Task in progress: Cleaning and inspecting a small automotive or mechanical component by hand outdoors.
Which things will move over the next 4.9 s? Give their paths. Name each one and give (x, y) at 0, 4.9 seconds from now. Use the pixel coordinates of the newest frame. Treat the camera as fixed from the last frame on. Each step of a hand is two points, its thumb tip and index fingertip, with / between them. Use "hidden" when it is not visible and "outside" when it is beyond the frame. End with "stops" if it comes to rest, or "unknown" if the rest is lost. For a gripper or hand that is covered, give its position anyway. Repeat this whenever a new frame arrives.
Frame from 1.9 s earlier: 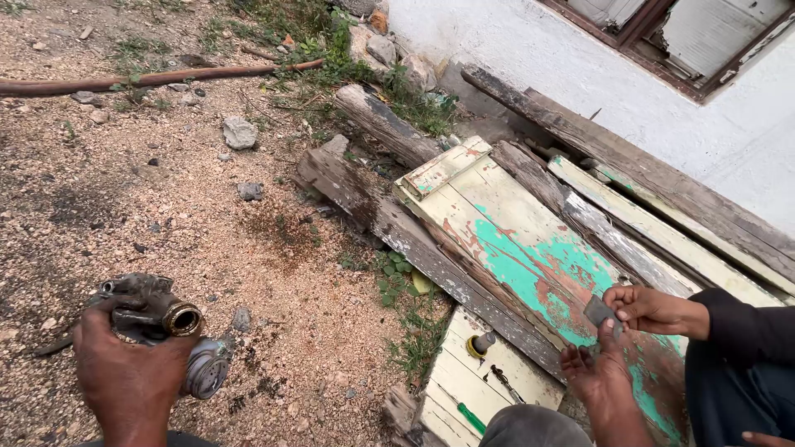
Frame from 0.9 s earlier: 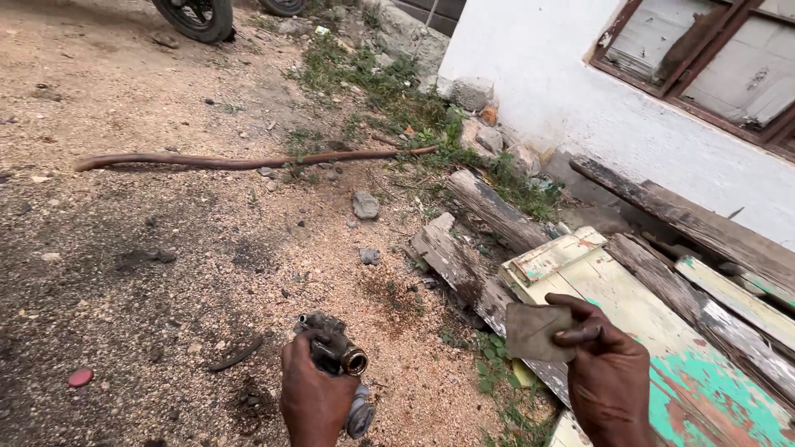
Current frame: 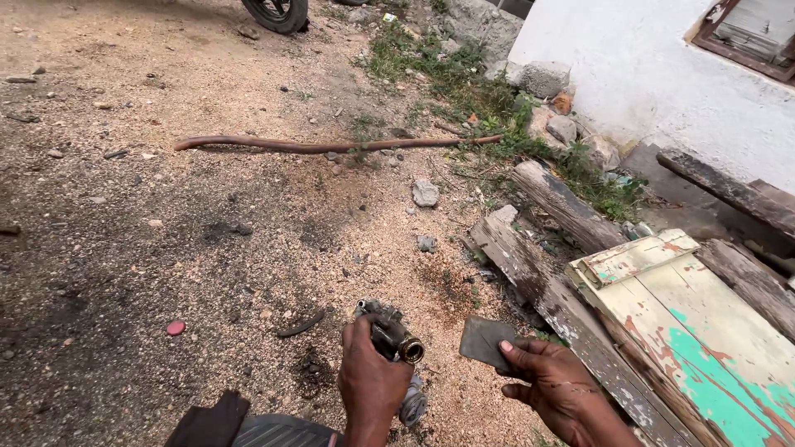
metal brake master cylinder with plastic reservoir: (393, 344) (371, 342)
small gray piece of sandpaper: (488, 343) (537, 332)
left hand: (406, 367)/(375, 326) (401, 360)/(347, 328)
right hand: (506, 344)/(501, 351) (515, 338)/(523, 329)

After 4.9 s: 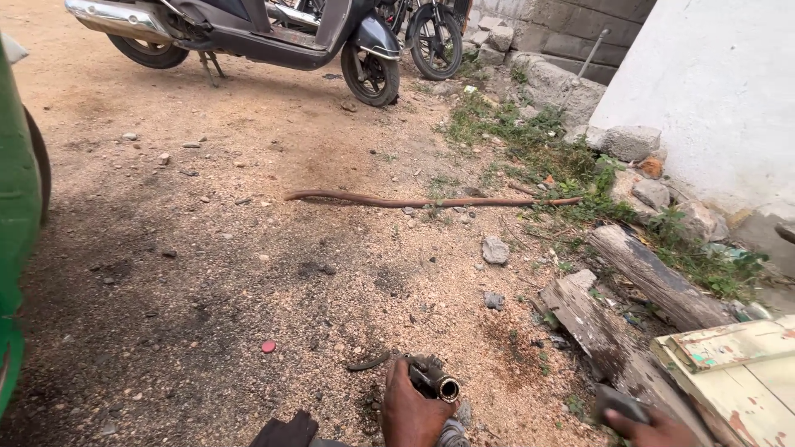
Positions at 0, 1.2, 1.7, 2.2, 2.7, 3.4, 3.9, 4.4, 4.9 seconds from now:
metal brake master cylinder with plastic reservoir: (434, 382) (457, 390) (458, 395) (456, 391) (458, 393) (459, 390) (453, 378) (450, 367) (455, 351)
small gray piece of sandpaper: (619, 405) hidden (490, 431) (497, 431) (501, 438) (496, 423) (492, 419) (490, 416) (497, 407)
left hand: (461, 406)/(412, 366) (464, 427)/(442, 379) (455, 431)/(441, 378) (466, 427)/(440, 380) (465, 431)/(442, 379) (462, 431)/(443, 374) (453, 422)/(440, 369) (450, 409)/(441, 360) (473, 378)/(447, 349)
right hand: (591, 407)/(601, 399) (485, 425)/(478, 433) (484, 439)/(480, 422) (477, 430)/(479, 416) (487, 435)/(483, 418) (484, 431)/(478, 420) (484, 427)/(472, 420) (483, 419)/(462, 412) (498, 402)/(480, 399)

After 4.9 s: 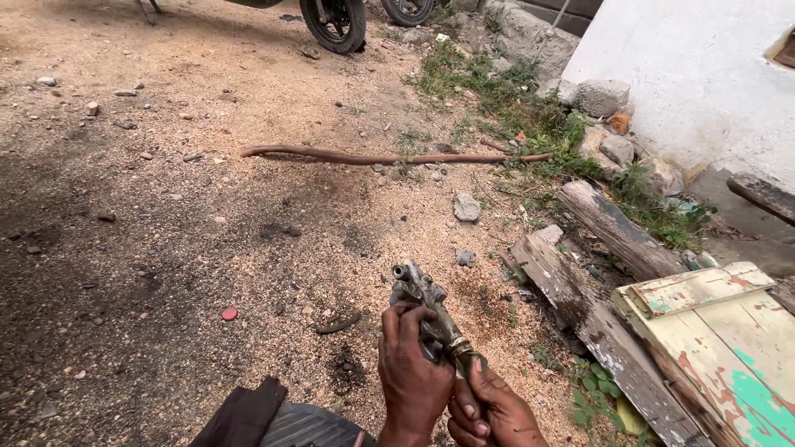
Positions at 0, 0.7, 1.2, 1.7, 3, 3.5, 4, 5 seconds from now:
metal brake master cylinder with plastic reservoir: (432, 317) (441, 319) (431, 342) (423, 335) (422, 332) (422, 333) (412, 317) (433, 318)
small gray piece of sandpaper: (473, 369) (475, 375) (443, 388) (454, 382) (452, 377) (443, 380) (450, 367) (488, 374)
left hand: (450, 342)/(425, 315) (473, 354)/(435, 303) (421, 317)/(412, 322) (423, 322)/(392, 322) (420, 314)/(399, 312) (418, 322)/(386, 328) (369, 308)/(406, 295) (436, 325)/(393, 268)
right hand: (475, 364)/(457, 362) (475, 347)/(463, 377) (440, 407)/(434, 380) (442, 397)/(436, 385) (438, 392)/(431, 376) (435, 395)/(430, 383) (450, 379)/(442, 370) (480, 365)/(468, 363)

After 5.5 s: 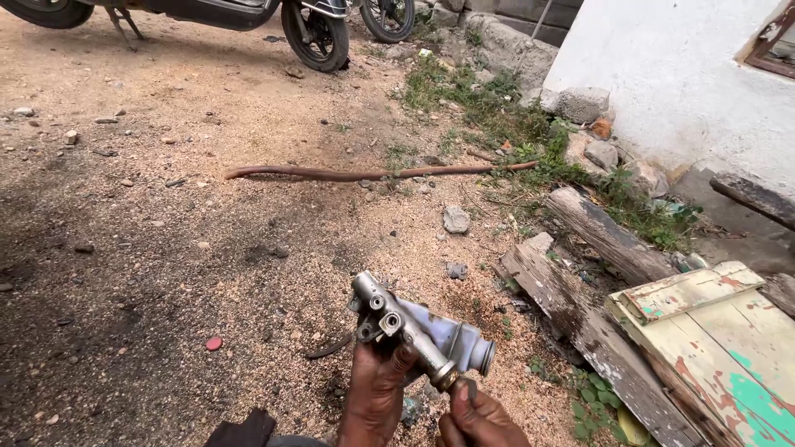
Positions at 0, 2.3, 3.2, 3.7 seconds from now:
metal brake master cylinder with plastic reservoir: (416, 335) (429, 336) (404, 351) (407, 347)
small gray piece of sandpaper: (461, 390) (452, 409) hidden hidden
left hand: (411, 347)/(399, 311) (439, 349)/(444, 334) (424, 344)/(430, 321) (415, 358)/(422, 313)
right hand: (450, 400)/(441, 387) (447, 415)/(435, 401) (433, 419)/(421, 417) (431, 416)/(415, 424)

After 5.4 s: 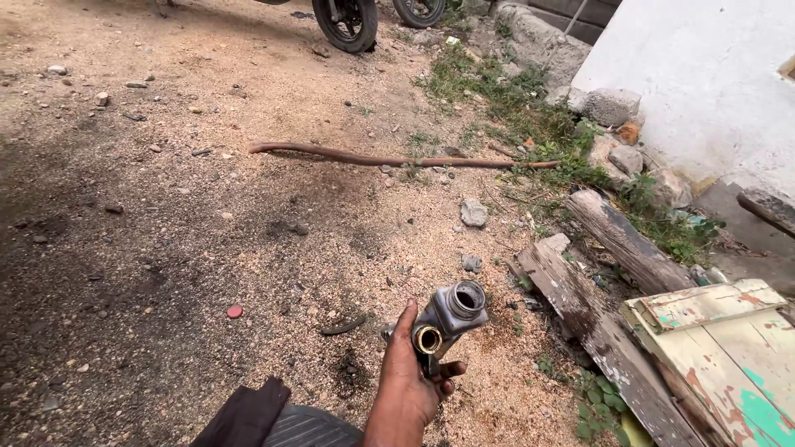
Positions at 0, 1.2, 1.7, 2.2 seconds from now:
metal brake master cylinder with plastic reservoir: (442, 323) (449, 361) (446, 352) (452, 328)
left hand: (406, 305)/(429, 329) (435, 352)/(452, 372) (434, 344)/(448, 364) (434, 314)/(455, 337)

